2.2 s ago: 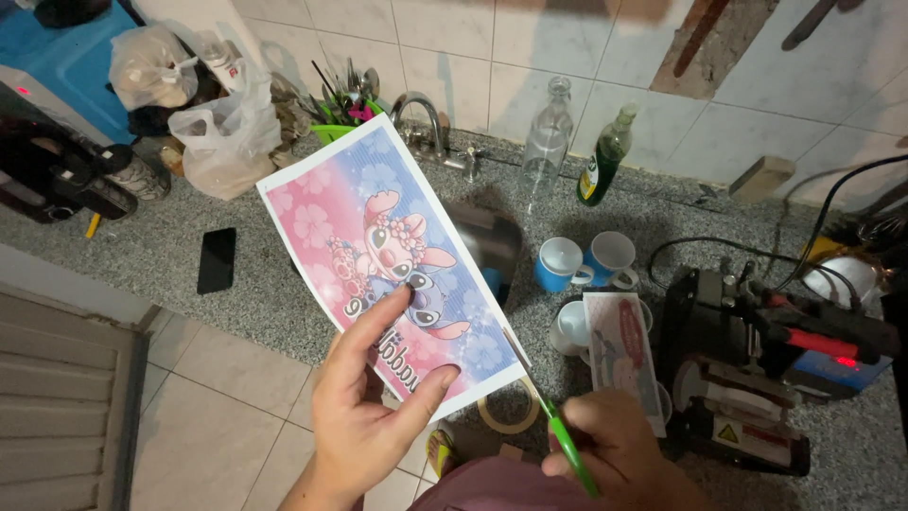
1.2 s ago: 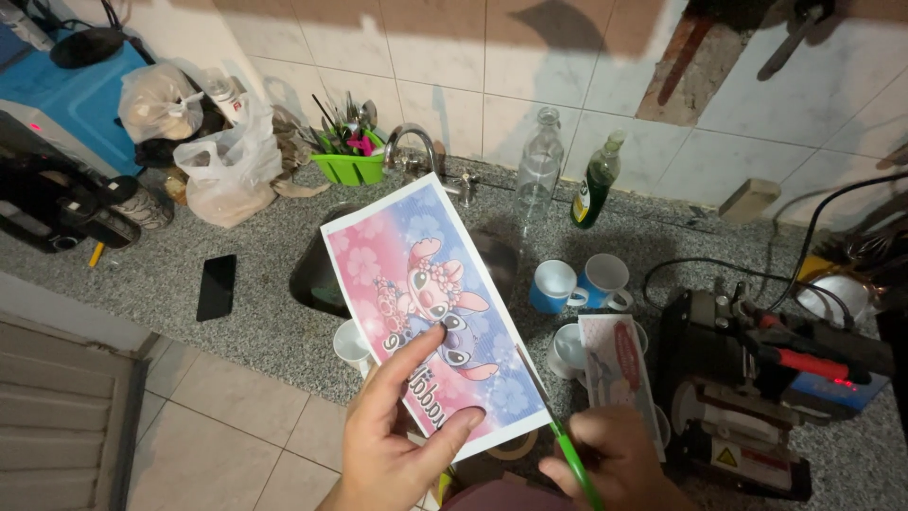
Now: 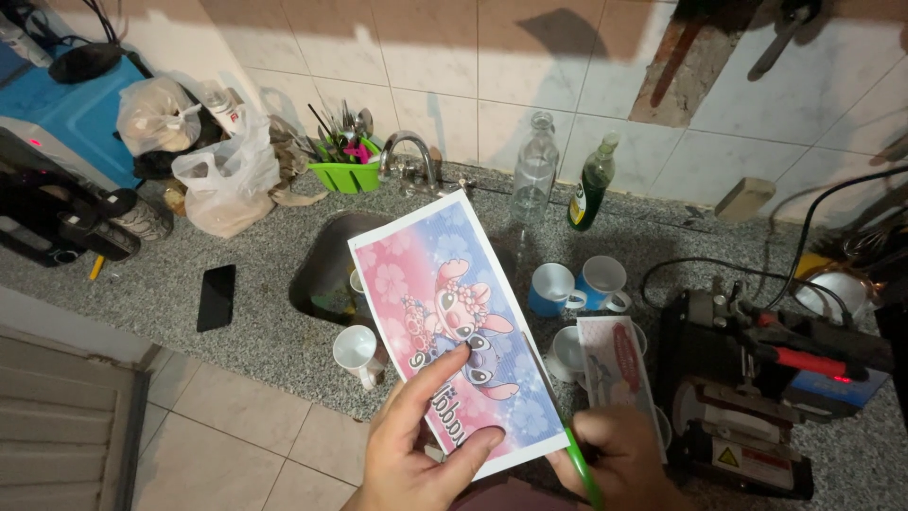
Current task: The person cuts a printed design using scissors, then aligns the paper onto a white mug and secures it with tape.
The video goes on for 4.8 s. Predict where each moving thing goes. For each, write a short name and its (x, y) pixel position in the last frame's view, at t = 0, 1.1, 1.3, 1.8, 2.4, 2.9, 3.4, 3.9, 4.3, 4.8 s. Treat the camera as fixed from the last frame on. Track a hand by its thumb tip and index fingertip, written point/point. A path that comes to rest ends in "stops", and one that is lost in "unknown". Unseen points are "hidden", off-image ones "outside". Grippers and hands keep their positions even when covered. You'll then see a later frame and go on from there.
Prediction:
pink and blue Stitch printed paper: (454, 332) (461, 376) (469, 384) (467, 387) (484, 393) (484, 393) (491, 401) (497, 405) (497, 407) (479, 382)
green-handled scissors: (565, 427) (564, 434) (567, 434) (566, 433) (571, 422) (570, 425) (573, 423) (572, 416) (569, 410) (546, 377)
left hand: (496, 430)/(459, 354) (476, 398)/(433, 325) (488, 407)/(446, 333) (486, 406)/(446, 333) (503, 412)/(463, 336) (502, 414)/(462, 338) (513, 424)/(475, 345) (516, 430)/(484, 352) (517, 430)/(483, 350) (499, 406)/(472, 331)
right hand: (543, 447)/(591, 463) (552, 461)/(591, 468) (550, 451)/(592, 467) (563, 465)/(582, 467) (557, 452)/(591, 460) (557, 449)/(597, 466) (541, 447)/(599, 466) (539, 437)/(591, 457) (524, 460)/(568, 453) (509, 401)/(527, 418)

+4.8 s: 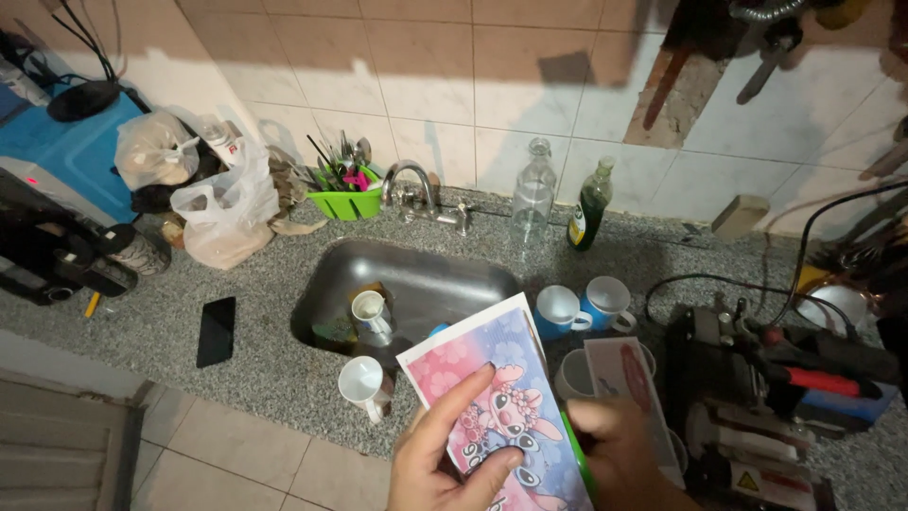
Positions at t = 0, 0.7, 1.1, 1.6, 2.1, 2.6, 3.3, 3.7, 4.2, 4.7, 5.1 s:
pink and blue Stitch printed paper: (499, 426) (444, 355) (420, 309) (412, 346) (366, 341) (306, 410) (319, 411) (322, 412) (326, 414) (319, 427) (321, 426)
green-handled scissors: (565, 414) (494, 340) (466, 299) (485, 275) (505, 342) (494, 441) (503, 435) (507, 432) (511, 433) (517, 431) (520, 428)
left hand: (521, 451)/(489, 372) (454, 370)/(430, 305) (424, 315)/(408, 267) (411, 355)/(424, 297) (400, 345)/(366, 315) (389, 377)/(355, 337) (408, 377)/(386, 345) (410, 378)/(387, 345) (415, 378)/(389, 344) (413, 381)/(383, 345) (414, 381)/(380, 343)
right hand: (528, 442)/(547, 458) (471, 351)/(484, 374) (462, 315)/(486, 327) (465, 297)/(476, 302) (464, 368)/(465, 375) (485, 478)/(493, 477) (490, 471)/(502, 467) (493, 473)/(507, 467) (499, 475)/(516, 466) (497, 464)/(535, 467) (499, 459)/(542, 473)

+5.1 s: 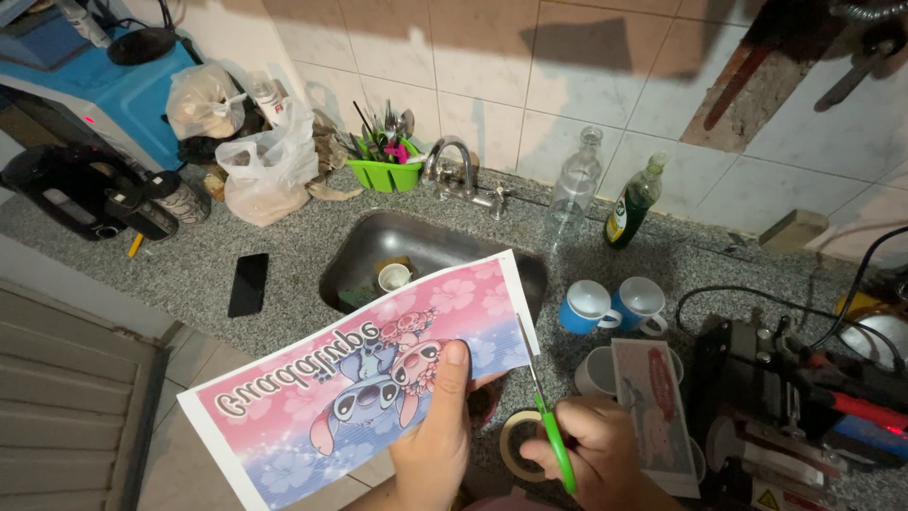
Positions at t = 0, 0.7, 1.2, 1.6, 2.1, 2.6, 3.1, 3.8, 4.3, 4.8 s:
pink and blue Stitch printed paper: (359, 383) (384, 395) (391, 395) (409, 394) (417, 362) (455, 299) (423, 271) (431, 275) (429, 280) (418, 277)
green-handled scissors: (546, 413) (554, 410) (555, 406) (567, 403) (555, 369) (561, 293) (549, 373) (562, 435) (565, 440) (572, 447)
left hand: (453, 351)/(421, 311) (477, 358)/(445, 321) (482, 362)/(447, 330) (497, 366)/(465, 332) (489, 341)/(489, 329) (499, 338)/(478, 307) (469, 331)/(438, 264) (484, 372)/(458, 281) (489, 377)/(457, 287) (490, 380)/(454, 290)
right hand: (523, 439)/(563, 460) (531, 435)/(565, 450) (530, 437)/(570, 450) (536, 423)/(564, 446) (529, 388)/(511, 377) (528, 309)/(534, 313) (537, 403)/(533, 422) (558, 494)/(565, 474) (549, 493)/(565, 480) (554, 487)/(568, 478)

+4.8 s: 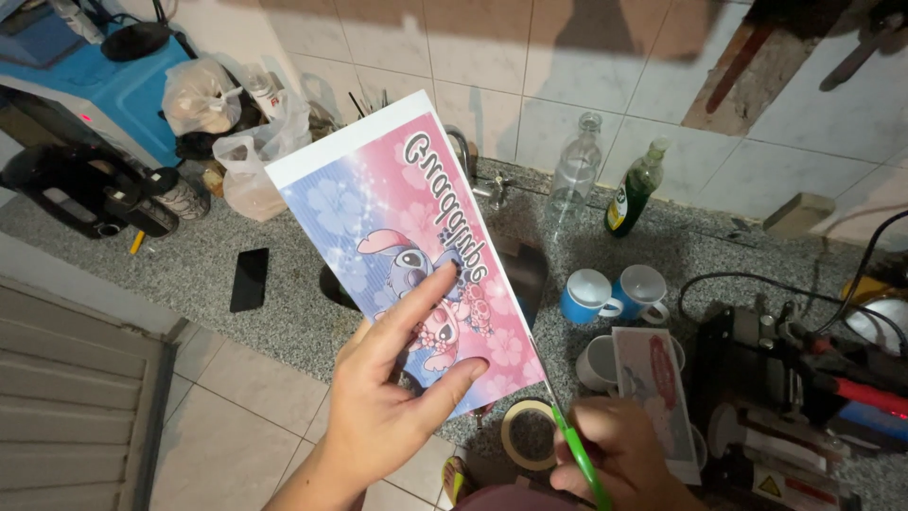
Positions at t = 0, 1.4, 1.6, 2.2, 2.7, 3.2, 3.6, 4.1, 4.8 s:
pink and blue Stitch printed paper: (409, 263) (445, 287) (442, 289) (461, 315) (482, 337) (480, 340) (489, 382) (487, 389) (501, 394)
left hand: (482, 364)/(445, 274) (504, 401)/(473, 312) (503, 402)/(472, 312) (518, 418)/(487, 324) (534, 436)/(505, 341) (523, 429)/(498, 339) (504, 403)/(475, 326) (503, 408)/(470, 329) (522, 417)/(491, 339)
right hand: (549, 469)/(564, 461) (552, 450)/(612, 463) (552, 449)/(614, 463) (549, 442)/(604, 460) (553, 431)/(613, 457) (556, 435)/(609, 458) (549, 452)/(595, 461) (563, 453)/(611, 465) (559, 439)/(616, 465)

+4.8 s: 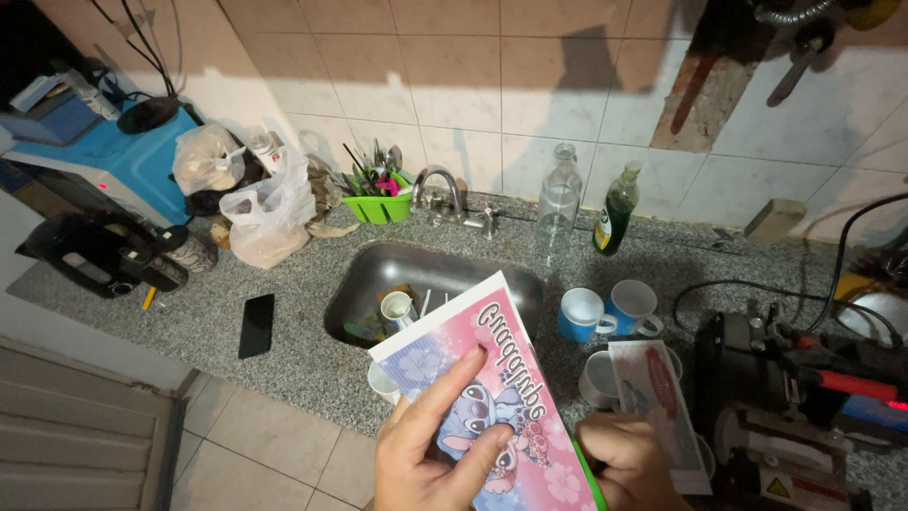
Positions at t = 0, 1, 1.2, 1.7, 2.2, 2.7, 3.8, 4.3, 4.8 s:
pink and blue Stitch printed paper: (487, 407) (513, 401) (511, 398) (511, 384) (496, 322) (509, 318) outside outside outside
green-handled scissors: (576, 449) (585, 436) (583, 436) (577, 415) (532, 330) (589, 361) outside stops
left hand: (508, 428)/(473, 356) (533, 439)/(506, 366) (534, 438)/(505, 364) (537, 436)/(510, 361) (498, 337)/(486, 281) (495, 333)/(474, 281) outside/(643, 480) (577, 508)/(564, 476) outside/(565, 494)
right hand: (550, 451)/(609, 473) (555, 448)/(580, 457) (545, 441)/(581, 456) (543, 429)/(569, 436) (515, 331)/(526, 348) (569, 369)/(599, 390) outside outside outside

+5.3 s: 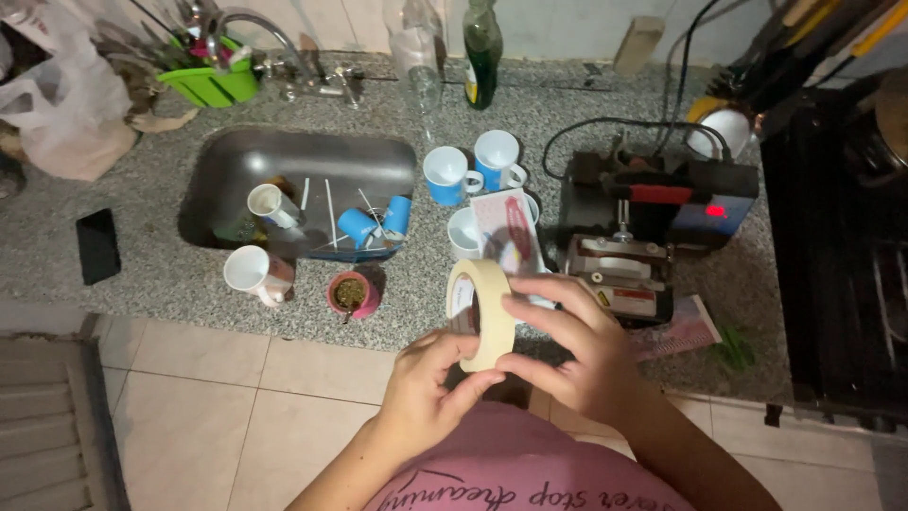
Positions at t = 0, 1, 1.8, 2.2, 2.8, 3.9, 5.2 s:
roll of masking tape: (481, 315) (485, 317) (477, 322) (479, 331) (454, 319) (442, 318) (441, 320)
left hand: (496, 376)/(484, 350) (480, 385)/(504, 349) (471, 381)/(498, 340) (466, 389)/(504, 352) (480, 380)/(480, 337) (491, 378)/(476, 324) (491, 377)/(475, 323)
right hand: (498, 359)/(507, 304) (476, 386)/(503, 245) (469, 373)/(490, 286) (468, 403)/(489, 264) (495, 360)/(499, 329) (500, 358)/(500, 351) (499, 359)/(498, 349)

